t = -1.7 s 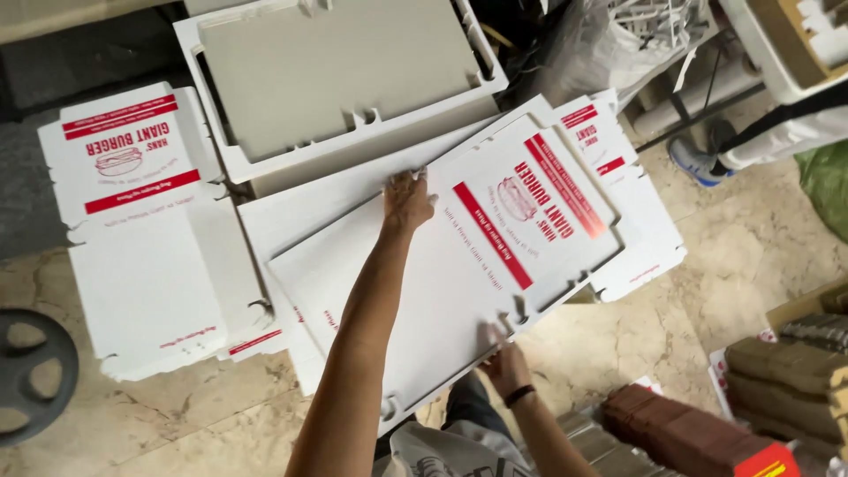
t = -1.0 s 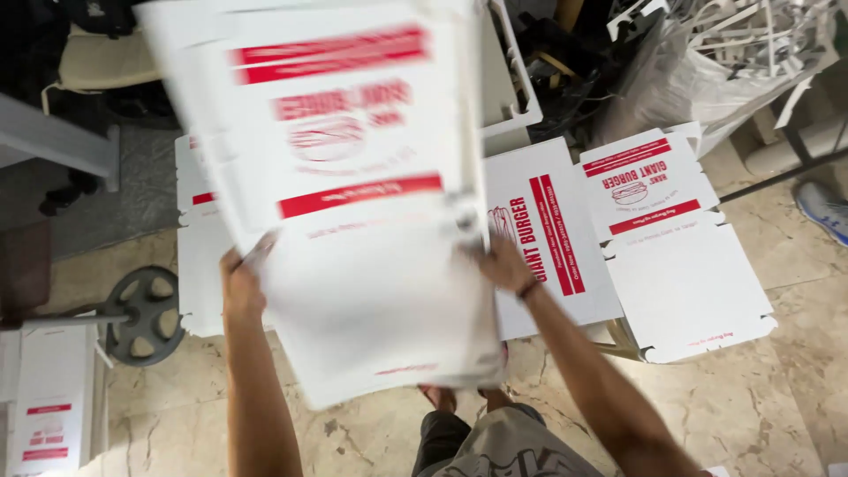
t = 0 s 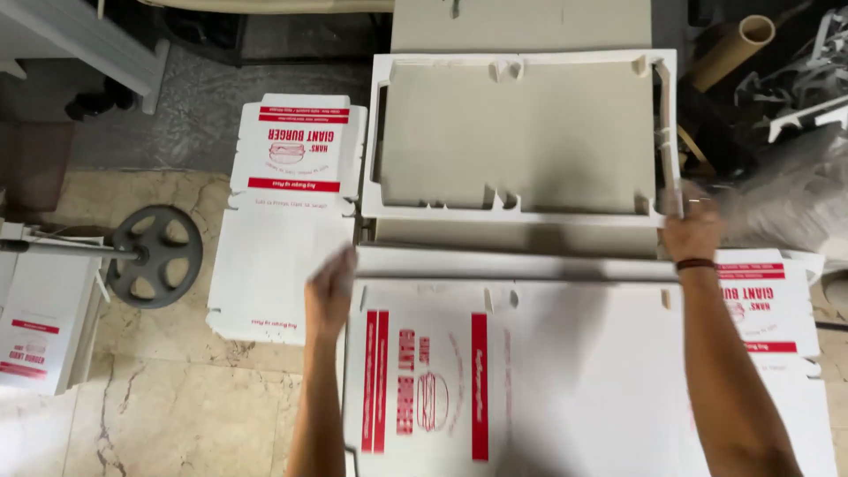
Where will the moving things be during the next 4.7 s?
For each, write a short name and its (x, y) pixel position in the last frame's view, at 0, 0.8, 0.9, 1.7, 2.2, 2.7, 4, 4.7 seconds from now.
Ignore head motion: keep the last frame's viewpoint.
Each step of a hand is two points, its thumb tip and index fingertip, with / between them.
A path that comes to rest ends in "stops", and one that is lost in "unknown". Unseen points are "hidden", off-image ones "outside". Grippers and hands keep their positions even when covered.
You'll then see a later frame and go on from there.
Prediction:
bunch of printed burger box blanks: (517, 384) (517, 384) (517, 384) (517, 384) (503, 378) (503, 378) (497, 388) (495, 384)
stack of white cardboard offcut frames: (519, 136) (522, 131) (519, 131) (509, 164) stops
left hand: (353, 271)/(357, 261) (368, 199)/(364, 186) (368, 198)/(364, 185) (340, 200)/(325, 189) (495, 423)/(492, 387) (601, 443)/(612, 396) (664, 459)/(689, 412) outside/(698, 467)
right hand: (661, 192)/(675, 187) (678, 201)/(669, 204) (673, 196)/(669, 204) (718, 209)/(725, 213) (712, 474)/(718, 465) outside (723, 415)/(738, 441) outside

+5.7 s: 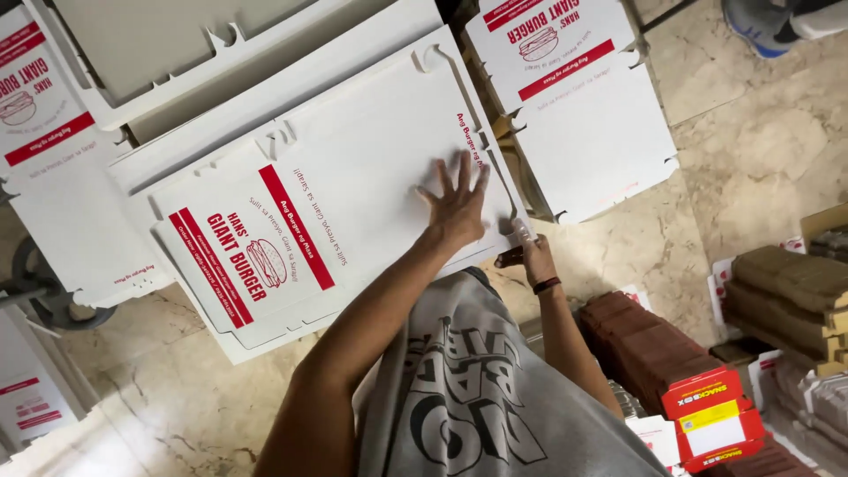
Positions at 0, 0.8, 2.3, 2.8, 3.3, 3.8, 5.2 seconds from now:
bunch of printed burger box blanks: (331, 212) (318, 212) (342, 205) (335, 206) (345, 198) (359, 214) (362, 205)
white cardboard offcut frame: (334, 212) (322, 203) (342, 211) (329, 214) (345, 205) (352, 219) (340, 225)
left hand: (482, 221)/(482, 168) (473, 210)/(487, 173) (343, 280)/(392, 266) (333, 276)/(379, 266) (330, 274)/(351, 256) (179, 207)/(181, 193) (184, 337)/(190, 334)
right hand: (507, 221)/(514, 234) (495, 236)/(490, 233) (360, 286)/(375, 298) (350, 286)/(361, 303) (370, 298)/(384, 298) (521, 216)/(527, 201) (502, 121)/(520, 118)

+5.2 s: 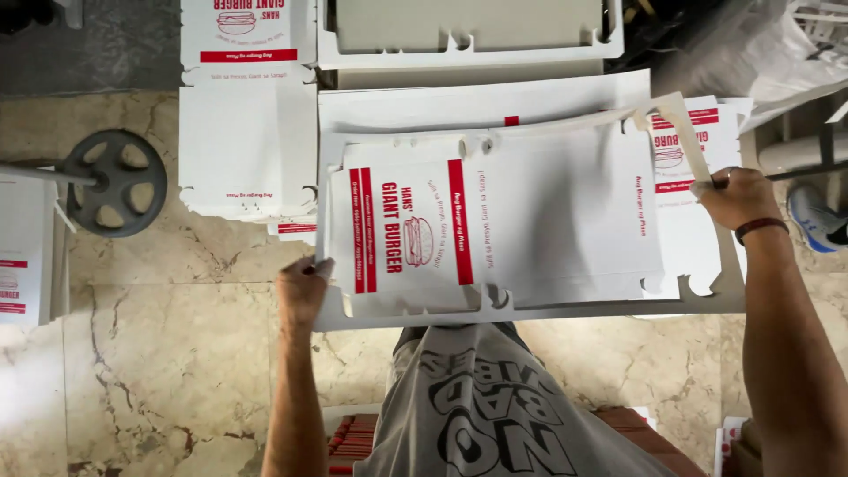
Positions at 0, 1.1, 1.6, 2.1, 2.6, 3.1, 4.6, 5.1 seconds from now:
white cardboard offcut frame: (523, 219) (540, 221) (514, 69) outside outside outside outside outside
stack of white cardboard offcut frames: (466, 20) (466, 20) (466, 20) (466, 20) (466, 20) outside outside outside
left hand: (331, 262)/(329, 263) (304, 246)/(297, 265) (281, 96)/(275, 93) outside (331, 18)/(316, 30) (359, 74)/(364, 48) outside outside
right hand: (698, 188)/(705, 193) (724, 170)/(738, 173) (721, 40)/(726, 54) outside outside (567, 65)/(575, 49) (576, 63)/(573, 64) (581, 63)/(572, 64)

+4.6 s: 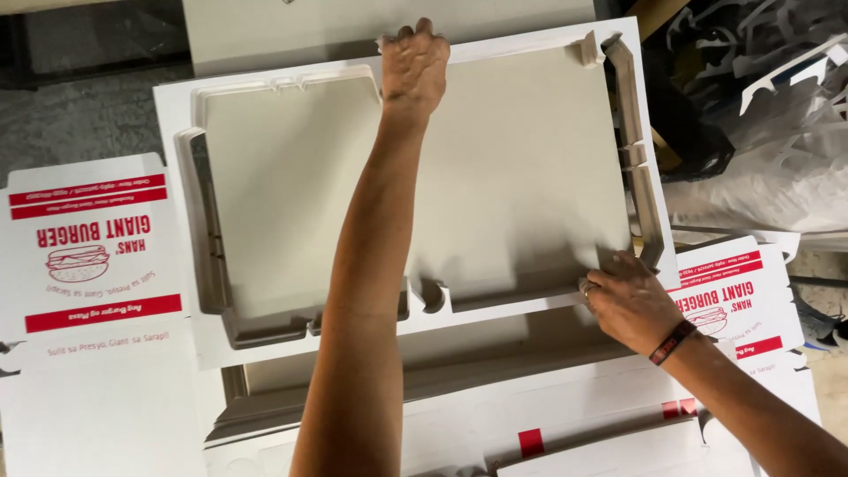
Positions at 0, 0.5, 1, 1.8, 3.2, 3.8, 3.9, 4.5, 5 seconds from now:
bunch of printed burger box blanks: (583, 460) (583, 460) (583, 460) (583, 460) outside outside outside outside outside
white cardboard offcut frame: (417, 192) (415, 182) (410, 180) (444, 180) (426, 196) stops
stack of white cardboard offcut frames: (417, 192) (417, 184) (411, 182) (445, 183) (426, 199) stops
left hand: (422, 67)/(434, 53) (399, 55)/(420, 56) (396, 61)/(407, 61) (205, 313)/(220, 303) outside outside outside outside outside
right hand: (591, 295)/(585, 294) (599, 298)/(585, 295) (599, 293)/(586, 294) (593, 292)/(582, 277) outside outside outside outside unknown

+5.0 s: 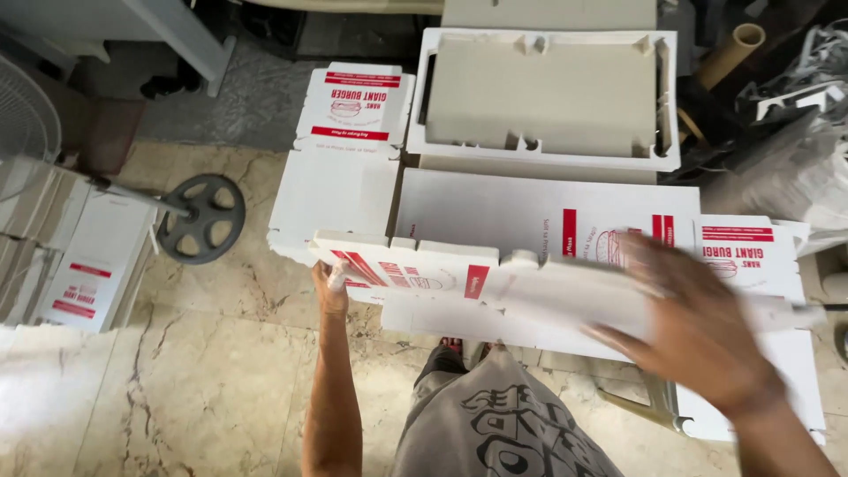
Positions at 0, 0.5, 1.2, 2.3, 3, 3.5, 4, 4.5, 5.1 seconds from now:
bunch of printed burger box blanks: (517, 285) (502, 262) (348, 178) (311, 124) (343, 150) stops
bunch of untrimmed printed burger box sheets: (537, 225) (537, 225) (537, 225) (537, 225) (537, 225) (537, 225) (540, 254) (552, 254) (542, 250)
left hand: (347, 261)/(339, 251) (348, 248)/(349, 240) (255, 206)/(238, 197) (240, 150)/(237, 141) (293, 195)/(278, 185) (340, 242)/(329, 224) (402, 296)/(391, 276) (417, 293)/(398, 266) (413, 274)/(394, 254)
right hand: (599, 323)/(626, 236) (542, 245)/(541, 210) (372, 170)/(406, 174) (361, 129)/(370, 126) (376, 207)/(397, 206) (465, 262)/(464, 261) (702, 345)/(699, 340) (695, 353)/(697, 342) (697, 348)/(697, 346)

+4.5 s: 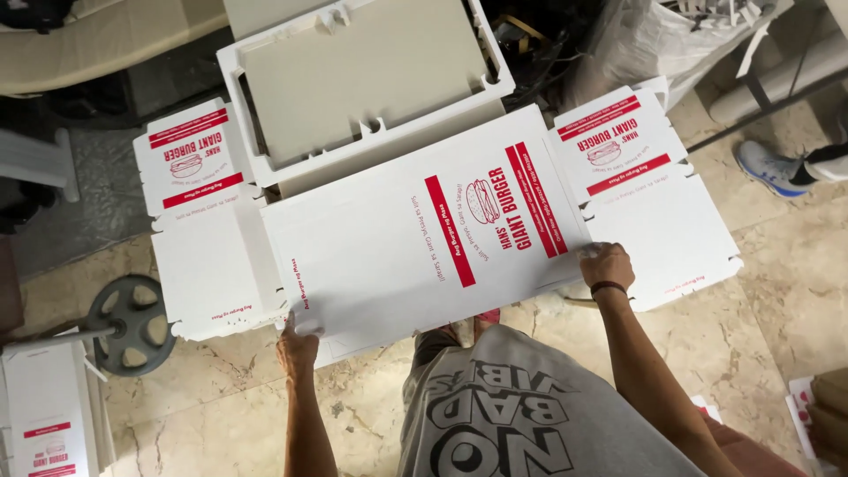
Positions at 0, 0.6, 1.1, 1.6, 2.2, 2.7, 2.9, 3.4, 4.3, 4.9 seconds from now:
bunch of untrimmed printed burger box sheets: (424, 238) (437, 240) (441, 244) (439, 244) (442, 264) (446, 268) (432, 232) (412, 204) (425, 266) (420, 259)
left hand: (321, 333)/(294, 315) (309, 317)/(285, 304) (306, 320)/(285, 305) (302, 320)/(277, 305) (292, 374)/(293, 355) (268, 416)/(265, 391) (135, 369)/(192, 351) (63, 323)/(128, 293) (439, 307)/(400, 291) (542, 264)/(525, 219)
right hand: (592, 263)/(593, 250) (593, 257)/(596, 253) (586, 241)/(582, 242) (588, 233)/(592, 232) (584, 300)/(593, 291) (667, 247)/(652, 243) (696, 116)/(670, 140) (695, 74)/(698, 110) (596, 288)/(584, 285) (586, 283)/(575, 301)

